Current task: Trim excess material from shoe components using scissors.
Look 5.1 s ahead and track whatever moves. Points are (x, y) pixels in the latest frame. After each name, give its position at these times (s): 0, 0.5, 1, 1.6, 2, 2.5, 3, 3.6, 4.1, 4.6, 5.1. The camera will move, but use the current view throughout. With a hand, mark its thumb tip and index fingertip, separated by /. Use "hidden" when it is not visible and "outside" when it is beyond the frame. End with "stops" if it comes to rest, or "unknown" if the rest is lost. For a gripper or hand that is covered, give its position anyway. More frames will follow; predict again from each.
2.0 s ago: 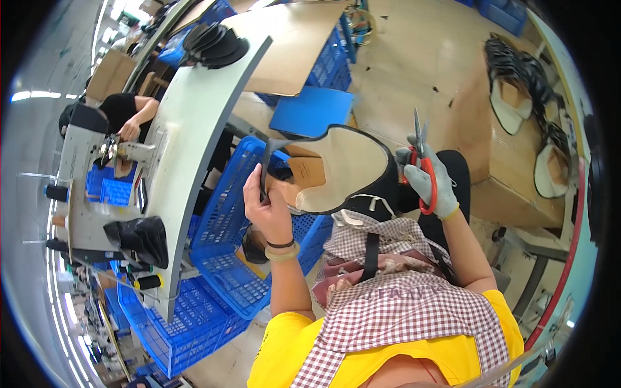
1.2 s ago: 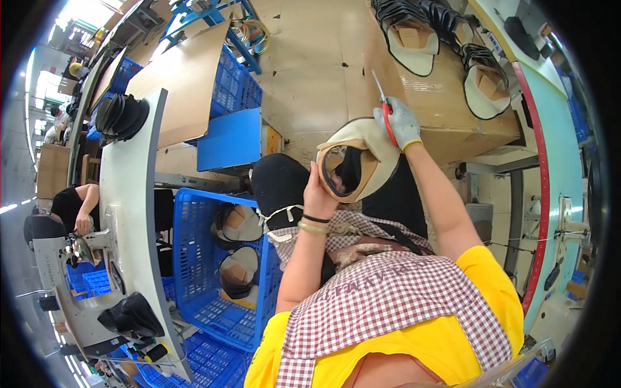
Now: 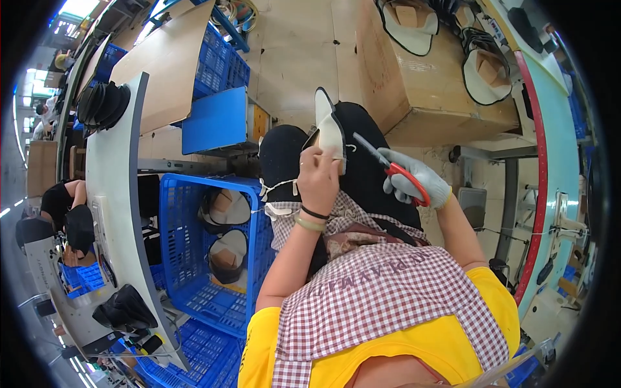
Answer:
red-handled scissors: (391, 169) (380, 181) (369, 182) (371, 189) (372, 191) (380, 190) (385, 198) (385, 196) (388, 184) (380, 166) (388, 166)
black shoe upper with cream lining: (328, 136) (328, 139) (330, 136) (338, 135) (341, 138) (346, 150) (345, 160) (354, 163) (358, 163) (355, 160) (358, 151)
left hand: (334, 163)/(327, 157) (330, 168)/(328, 166) (333, 169)/(331, 168) (342, 172)/(346, 173) (356, 184)/(357, 185) (356, 215)/(353, 215) (331, 201)/(329, 199) (364, 185)/(361, 189) (373, 188)/(369, 190) (362, 177)/(353, 171) (342, 147)/(344, 142)
right hand: (392, 179)/(383, 155) (389, 178)/(367, 171) (377, 176)/(358, 173) (383, 181)/(361, 182) (380, 182)/(363, 176) (387, 183)/(373, 176) (390, 193)/(379, 185) (394, 188)/(380, 188) (392, 177)/(385, 179) (382, 159)/(378, 172) (399, 162)/(388, 176)

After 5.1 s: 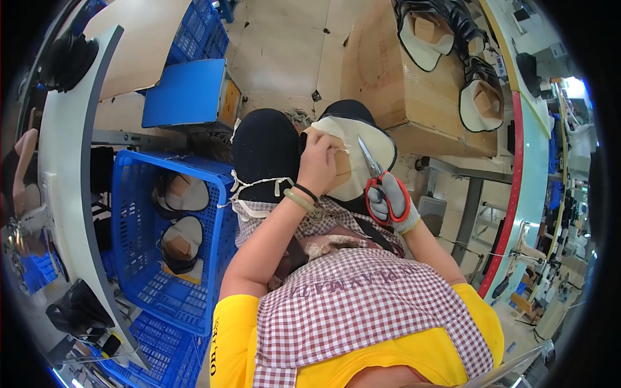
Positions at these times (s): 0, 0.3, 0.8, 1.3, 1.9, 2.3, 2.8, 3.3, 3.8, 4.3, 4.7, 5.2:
black shoe upper with cream lining: (350, 155) (350, 157) (353, 156) (353, 154) (356, 152) (357, 152) (361, 150) (361, 148) (363, 160) (360, 158) (354, 152) (352, 157)
left hand: (333, 147)/(336, 142) (330, 147)/(338, 147) (342, 145)/(335, 152) (331, 146)/(338, 145) (347, 135)/(344, 141) (345, 135)/(343, 143) (346, 135)/(344, 140) (348, 137)/(344, 141) (355, 158)/(351, 158) (353, 151)/(347, 151) (348, 144)/(343, 145) (347, 152)/(345, 156)
right hand: (389, 174)/(374, 185) (390, 176)/(372, 185) (385, 182)/(371, 178) (375, 184)/(365, 187) (377, 185)/(365, 180) (377, 187)/(368, 173) (370, 182)/(363, 172) (364, 173)/(361, 158) (379, 192)/(375, 177) (384, 178)/(375, 179) (372, 180)/(363, 167) (381, 176)/(368, 167)

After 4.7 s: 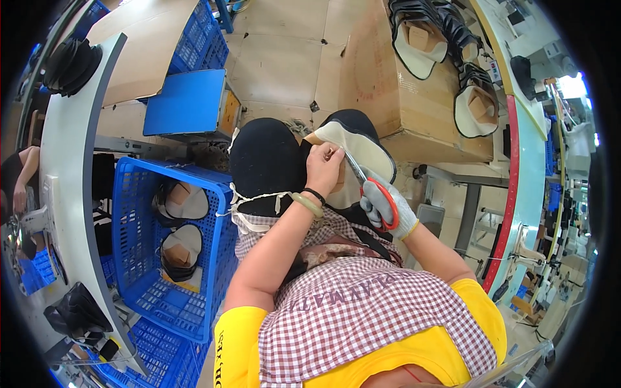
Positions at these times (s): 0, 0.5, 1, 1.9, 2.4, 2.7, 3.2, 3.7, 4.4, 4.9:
red-handled scissors: (366, 182) (372, 180) (368, 171) (341, 166) (340, 171) (320, 175) (346, 189) (376, 165) (407, 157) (348, 132)
black shoe upper with cream lining: (348, 161) (347, 166) (346, 166) (342, 164) (334, 158) (305, 131) (314, 138) (344, 154) (343, 145) (327, 176)
left hand: (342, 153)/(338, 154) (341, 160)/(340, 165) (339, 161)/(338, 165) (311, 136)/(300, 139) (301, 142)/(298, 148) (287, 157)/(288, 160) (308, 174)/(308, 176) (285, 171)/(287, 170) (345, 159)/(343, 149) (275, 146)/(286, 137)
right hand: (366, 187)/(357, 175) (375, 183)/(362, 174) (371, 168)/(357, 166) (345, 163)/(337, 161) (346, 169)/(332, 166) (334, 177)/(309, 169) (361, 187)/(329, 180) (391, 158)/(375, 171) (401, 167)/(395, 144) (344, 146)/(314, 118)

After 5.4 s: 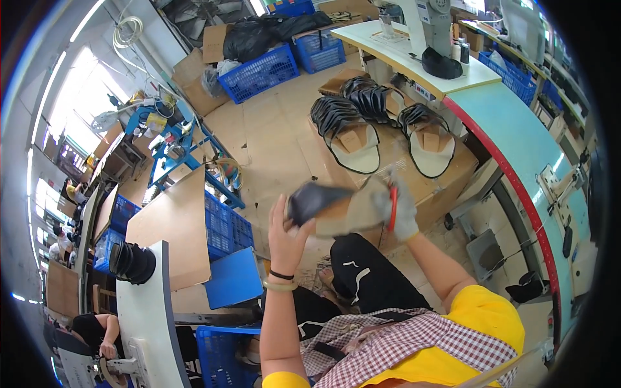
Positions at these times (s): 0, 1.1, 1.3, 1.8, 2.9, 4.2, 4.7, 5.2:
red-handled scissors: (393, 199) (425, 128) (429, 138) (352, 225) (349, 221) (380, 292) (373, 292) (366, 293)
black shoe upper with cream lining: (340, 208) (275, 387) outside stops
black shoe upper with cream lining: (259, 351) (259, 351) (254, 354) (280, 361) (337, 273) (324, 274) stops
left hand: (301, 219)/(287, 200) (287, 363)/(283, 368) (253, 346)/(245, 342) (266, 371)/(268, 372) (305, 288)/(316, 283) (335, 290)/(335, 287) (331, 295)/(330, 294) (332, 295)/(330, 294)
right hand: (376, 194)/(388, 175) (414, 127)/(422, 126) (418, 130)/(424, 130) (343, 233)/(335, 214) (343, 226)/(349, 212) (388, 289)/(372, 286) (378, 288)/(363, 292) (368, 289)/(355, 294)

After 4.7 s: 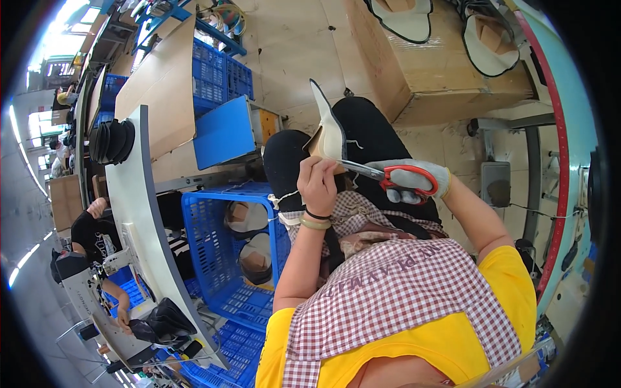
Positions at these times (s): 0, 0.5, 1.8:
red-handled scissors: (384, 176) (375, 175) (369, 185)
left hand: (331, 164)/(331, 163) (333, 164)/(331, 162) (349, 173)/(351, 176)
right hand: (393, 174)/(371, 170) (380, 172)/(361, 170) (381, 175)/(362, 174)

